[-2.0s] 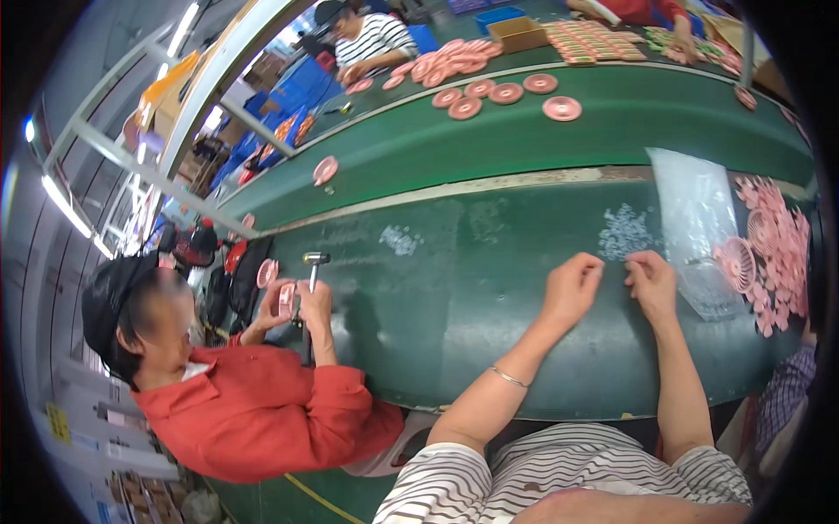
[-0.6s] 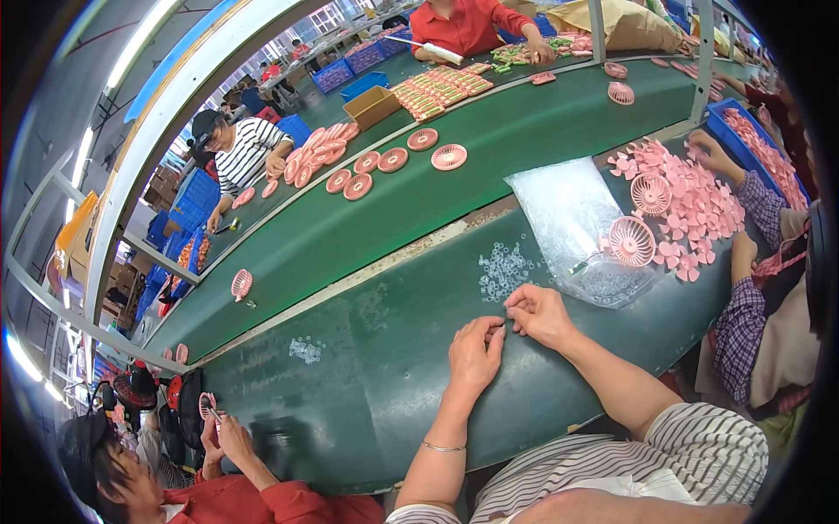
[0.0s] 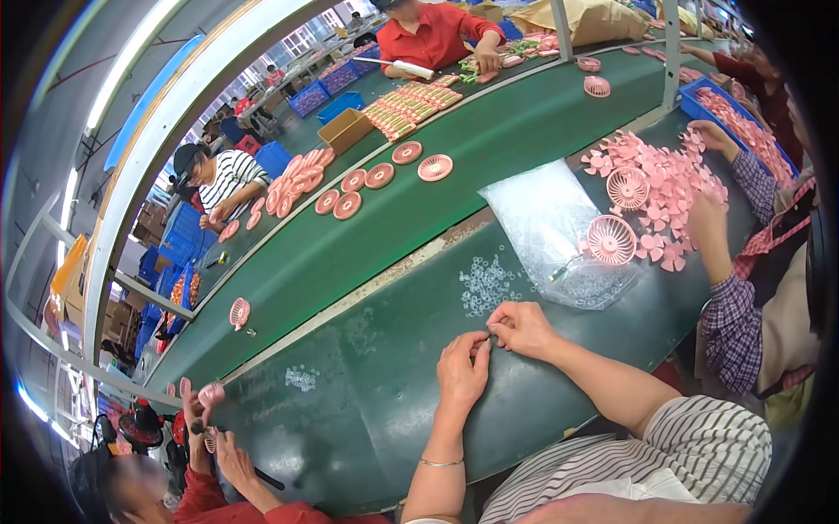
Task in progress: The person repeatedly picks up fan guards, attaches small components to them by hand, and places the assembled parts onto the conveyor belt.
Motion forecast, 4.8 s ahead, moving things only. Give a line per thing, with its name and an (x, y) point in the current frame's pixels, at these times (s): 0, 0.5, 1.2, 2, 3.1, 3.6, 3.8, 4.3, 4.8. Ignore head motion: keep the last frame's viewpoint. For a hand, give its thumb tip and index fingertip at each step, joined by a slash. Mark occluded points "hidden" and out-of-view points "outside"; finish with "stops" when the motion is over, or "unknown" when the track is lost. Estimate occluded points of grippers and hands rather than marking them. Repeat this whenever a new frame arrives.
pink fan guard: (239, 312) (239, 312) (239, 312) (239, 312) (239, 312) (322, 254) (435, 314) (499, 383) (518, 357)
left hand: (486, 343)/(483, 336) (480, 343)/(479, 337) (480, 336)/(478, 330) (179, 452)/(183, 288) (287, 296)/(267, 299) (319, 285)/(312, 279) (405, 350)/(408, 341) (459, 380)/(448, 357) (489, 337)/(475, 319)
right hand: (493, 327)/(493, 326) (493, 328)/(494, 327) (491, 332)/(490, 332) (494, 330)/(493, 329) (499, 343)/(498, 341) (499, 336)/(500, 337) (509, 301)/(506, 299) (490, 322)/(488, 318) (495, 310)/(495, 307)

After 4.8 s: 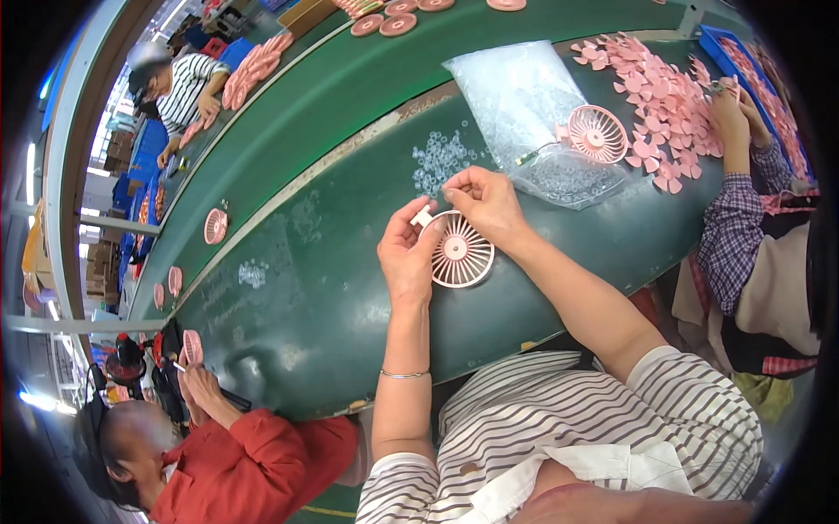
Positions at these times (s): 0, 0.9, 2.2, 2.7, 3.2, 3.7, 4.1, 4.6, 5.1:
pink fan guard: (458, 249) (458, 248) (460, 249) (459, 248) (471, 90) (610, 85) stops
pink fan guard: (215, 225) (215, 225) (215, 225) (215, 225) (215, 225) (258, 173) (304, 194) (414, 246) (448, 254)
left hand: (438, 222)/(424, 201) (438, 219)/(426, 208) (433, 224)/(420, 219) (431, 223)/(418, 206) (434, 87)/(428, 84) (281, 171)/(263, 167) (332, 177)/(324, 189) (408, 223)/(402, 199) (432, 235)/(416, 225)
right hand: (448, 192)/(449, 189) (454, 187)/(455, 186) (438, 214)/(433, 205) (438, 193)/(430, 216) (447, 196)/(448, 186) (448, 193)/(456, 188) (452, 191)/(456, 187) (450, 193)/(456, 187) (443, 202)/(445, 200)

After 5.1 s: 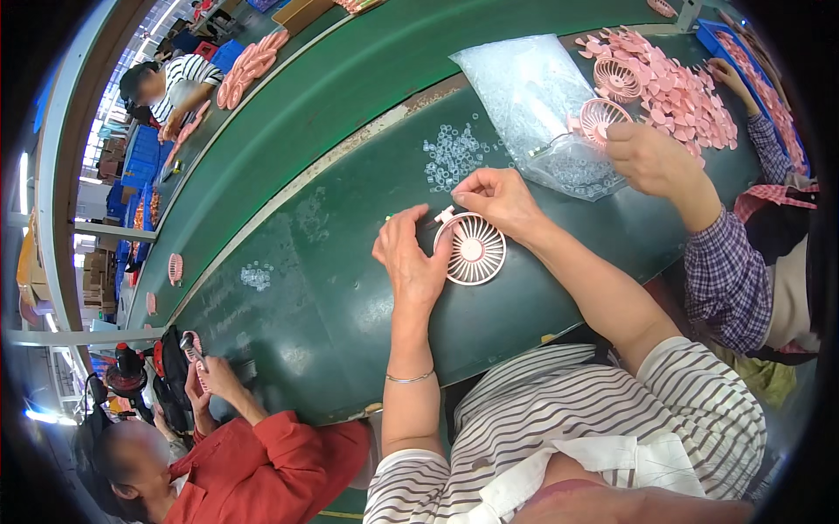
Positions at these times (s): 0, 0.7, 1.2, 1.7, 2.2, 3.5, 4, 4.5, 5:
pink fan guard: (471, 249) (473, 256) (471, 256) (467, 253) (436, 212) (624, 113) stops
pink fan guard: (174, 269) (174, 269) (174, 269) (174, 269) (174, 269) (211, 204) (421, 170) (463, 223) (471, 213)
left hand: (448, 231)/(432, 221) (454, 229)/(441, 213) (449, 229)/(440, 217) (444, 225)/(433, 207) (409, 185)/(397, 175) (234, 199)/(228, 192) (442, 200)/(437, 189) (428, 213)/(418, 194) (443, 216)/(426, 198)
right hand: (458, 197)/(459, 195) (463, 204)/(461, 202) (459, 207)/(456, 208) (482, 161)/(474, 172) (497, 173)/(496, 166) (488, 185)/(487, 179) (488, 165)/(487, 165) (475, 179)/(471, 173) (470, 179)/(466, 177)

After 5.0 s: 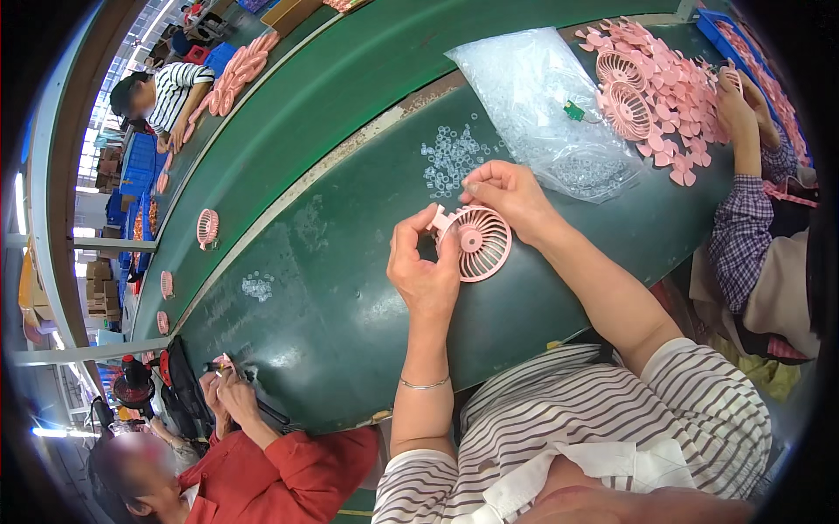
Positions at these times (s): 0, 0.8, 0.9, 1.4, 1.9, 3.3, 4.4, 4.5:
pink fan guard: (207, 228) (207, 228) (207, 228) (273, 168) (449, 236) (489, 253) (470, 255) (469, 256)
left hand: (445, 225)/(428, 208) (302, 120)/(291, 117) (263, 171)/(251, 170) (292, 186)/(298, 182) (416, 258)/(388, 244) (464, 240)/(447, 220) (450, 237)/(430, 215) (449, 237)/(430, 214)
right hand: (472, 185)/(468, 183) (471, 189)/(468, 191) (477, 193)/(473, 194) (481, 189)/(478, 189) (473, 177)/(470, 172) (465, 212)/(461, 207) (457, 240)/(447, 223) (457, 240)/(447, 224)

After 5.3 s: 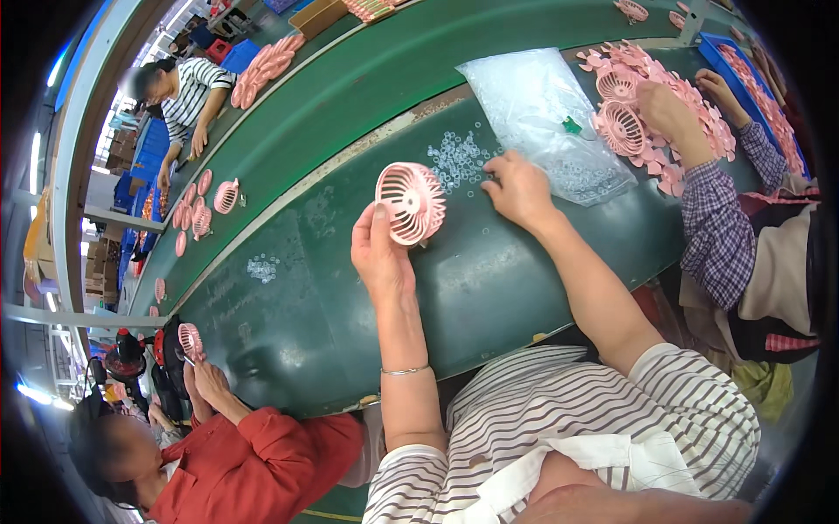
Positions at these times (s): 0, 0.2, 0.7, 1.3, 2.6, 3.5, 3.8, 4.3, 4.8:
pink fan guard: (409, 203) (480, 132) (609, 83) (609, 83) (609, 83) (609, 83) hidden hidden hidden
pink fan guard: (227, 196) (227, 196) (227, 196) (228, 183) (456, 274) (465, 254) (468, 255) (460, 253) (394, 236)
left hand: (375, 208)/(374, 203) (452, 124)/(444, 120) (468, 65)/(458, 54) (260, 182)/(247, 194) (438, 254)/(437, 231) (451, 236)/(432, 228) (450, 234)/(432, 227) (440, 234)/(425, 214) (366, 227)/(354, 223)
right hand: (491, 177)/(492, 167) (477, 184)/(479, 174) (474, 175)/(473, 170) (485, 198)/(480, 195) (459, 192)/(455, 190) (451, 210)/(448, 211) (448, 213)/(444, 213) (448, 215)/(433, 198) (479, 192)/(480, 187)

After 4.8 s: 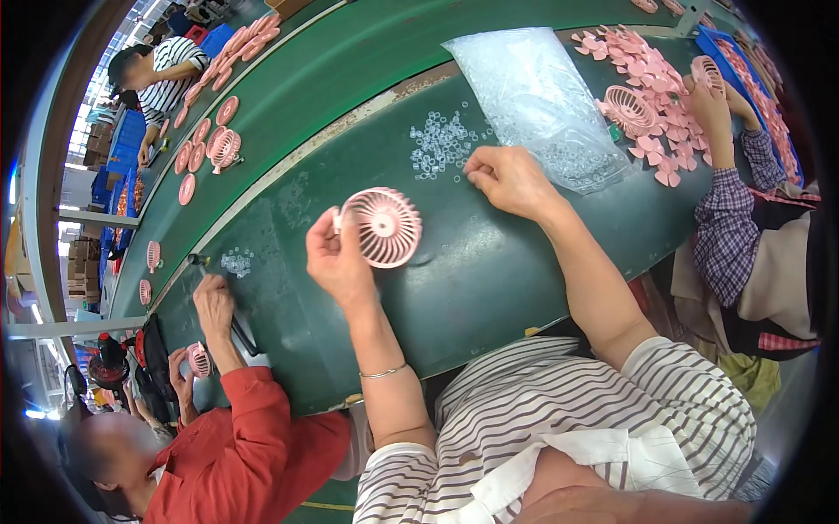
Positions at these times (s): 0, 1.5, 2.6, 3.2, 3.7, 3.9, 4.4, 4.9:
pink fan guard: (381, 227) (584, 109) stops
pink fan guard: (223, 148) (284, 140) (467, 250) (466, 254) (468, 256) (464, 252) (456, 246) (515, 103)
left hand: (350, 215)/(337, 211) (264, 137)/(254, 135) (445, 223)/(427, 211) (447, 223)/(429, 216) (449, 224)/(434, 220) (444, 222)/(428, 217) (427, 219)/(413, 204) (464, 95)/(448, 96)
right hand: (472, 177)/(473, 171) (465, 195)/(462, 192) (444, 201)/(440, 197) (446, 202)/(442, 197) (446, 205)/(443, 201) (444, 209)/(435, 205) (441, 187)/(433, 207) (447, 182)/(455, 176)

